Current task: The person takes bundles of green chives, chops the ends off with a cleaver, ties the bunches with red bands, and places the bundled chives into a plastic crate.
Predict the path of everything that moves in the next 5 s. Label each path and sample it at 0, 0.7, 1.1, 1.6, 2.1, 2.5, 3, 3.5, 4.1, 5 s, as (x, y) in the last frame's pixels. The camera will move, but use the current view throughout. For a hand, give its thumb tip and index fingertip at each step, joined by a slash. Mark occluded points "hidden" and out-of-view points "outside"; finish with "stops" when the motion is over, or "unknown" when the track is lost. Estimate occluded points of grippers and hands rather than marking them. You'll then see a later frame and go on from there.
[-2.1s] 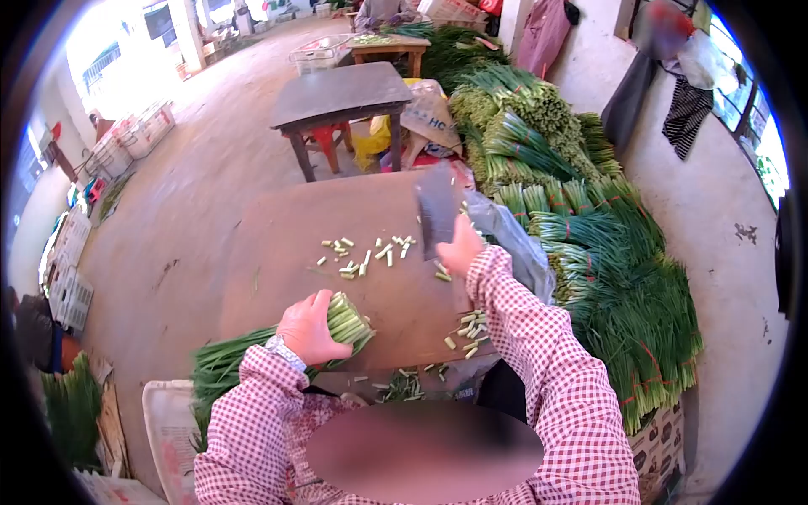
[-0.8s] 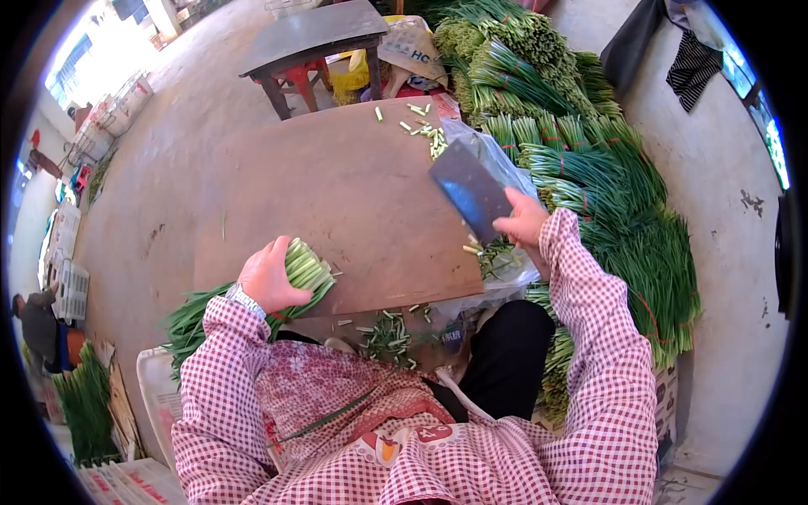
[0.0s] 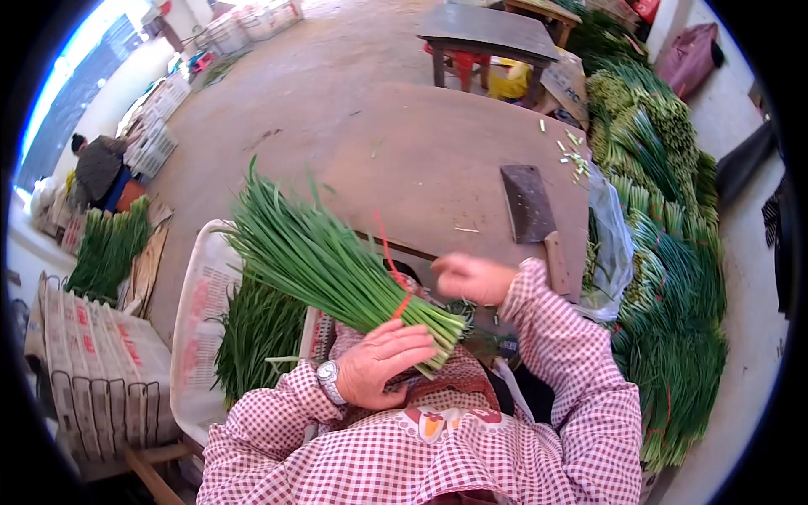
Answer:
bundle of green chives with red band: (343, 275) (323, 225) (382, 271) (418, 294) (429, 315) (423, 312) (429, 314) (424, 314) (425, 324) (407, 350)
left hand: (402, 383)/(429, 349) (318, 256)/(343, 238) (315, 332)/(346, 301) (366, 365)/(365, 307) (374, 349)/(376, 327) (364, 345)/(368, 329) (365, 347)/(370, 330) (373, 342)/(372, 325) (381, 350)/(366, 326) (385, 407)/(374, 349)
right hand: (442, 290)/(441, 265) (397, 378)/(408, 298) (403, 350)/(396, 300) (415, 352)/(410, 330) (558, 291)/(553, 287) (484, 289)/(482, 278) (495, 255)/(489, 254) (491, 263)/(486, 258) (527, 243)/(526, 246) (524, 260)/(526, 259)

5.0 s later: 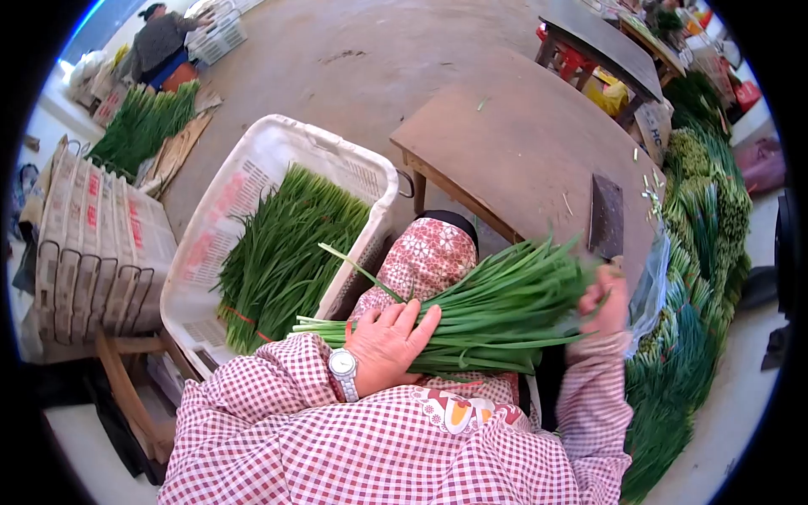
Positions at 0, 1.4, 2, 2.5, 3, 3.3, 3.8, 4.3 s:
bundle of green chives with red band: (465, 318) (370, 157) (473, 260) (470, 256) (477, 261) (482, 277) (469, 266) (473, 265)
left hand: (418, 372)/(435, 307) (315, 217)/(349, 212) (388, 332)/(410, 231) (405, 303)/(416, 265) (426, 283)/(427, 255) (429, 295)/(432, 268) (413, 273)/(423, 251) (428, 266)/(426, 228)
right hand: (599, 272)/(601, 272) (458, 349)/(464, 310) (469, 286)/(456, 263) (490, 289)/(495, 253) (484, 303)/(489, 281) (511, 301)/(516, 284) (596, 313)/(599, 303) (443, 337)/(447, 311)

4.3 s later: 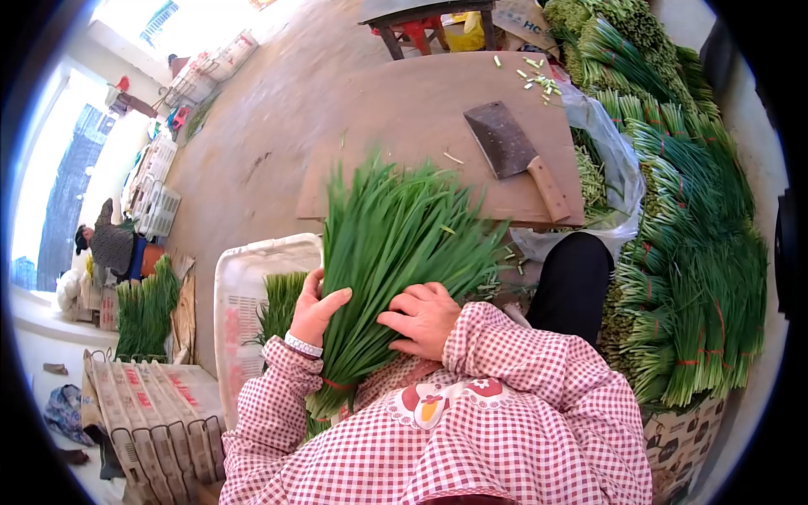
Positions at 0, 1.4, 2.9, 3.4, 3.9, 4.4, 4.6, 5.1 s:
bundle of green chives with red band: (385, 271) (380, 275) (380, 268) (356, 274) (379, 285) (364, 279) (334, 279) (228, 316)
left hand: (348, 296)/(337, 268) (360, 313)/(332, 283) (351, 300)/(317, 258) (332, 308)/(336, 286) (309, 299)/(305, 271) (359, 381)/(327, 320) (314, 361)/(332, 328) (228, 342)/(246, 328)
right hand: (399, 341)/(383, 320) (393, 320)/(400, 319) (433, 322)/(431, 300) (427, 296)/(423, 272) (462, 259)/(443, 267) (403, 220)/(383, 233) (369, 182)/(377, 176) (439, 268)/(441, 264)

